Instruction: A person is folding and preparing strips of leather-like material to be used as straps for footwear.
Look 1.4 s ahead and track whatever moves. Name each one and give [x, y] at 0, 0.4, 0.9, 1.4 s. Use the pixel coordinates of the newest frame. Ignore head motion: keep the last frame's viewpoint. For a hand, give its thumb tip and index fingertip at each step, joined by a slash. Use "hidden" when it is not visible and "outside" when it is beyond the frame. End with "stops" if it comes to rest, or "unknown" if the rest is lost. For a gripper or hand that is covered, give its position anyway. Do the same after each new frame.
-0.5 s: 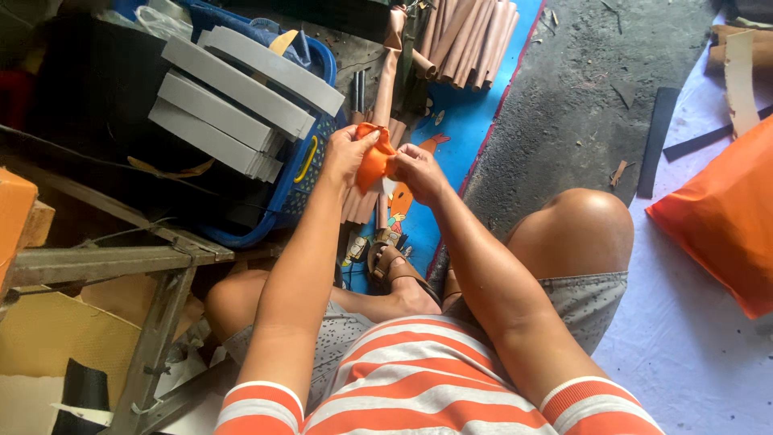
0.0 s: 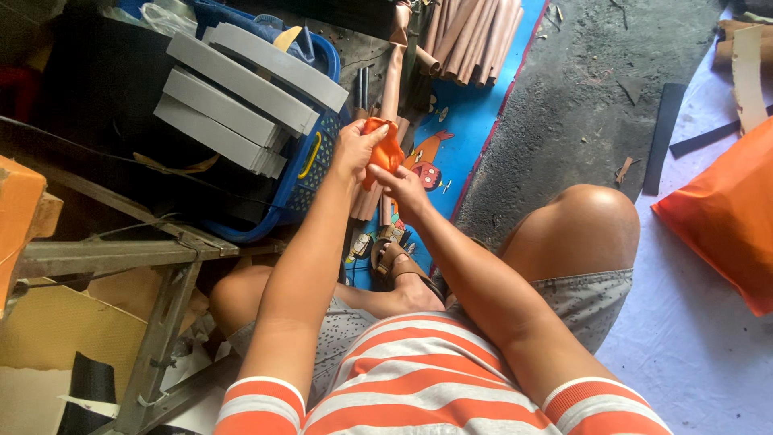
right hand: [368, 167]/[375, 167] [372, 173]/[380, 171] [406, 109]/[395, 117] [394, 126]/[397, 130]

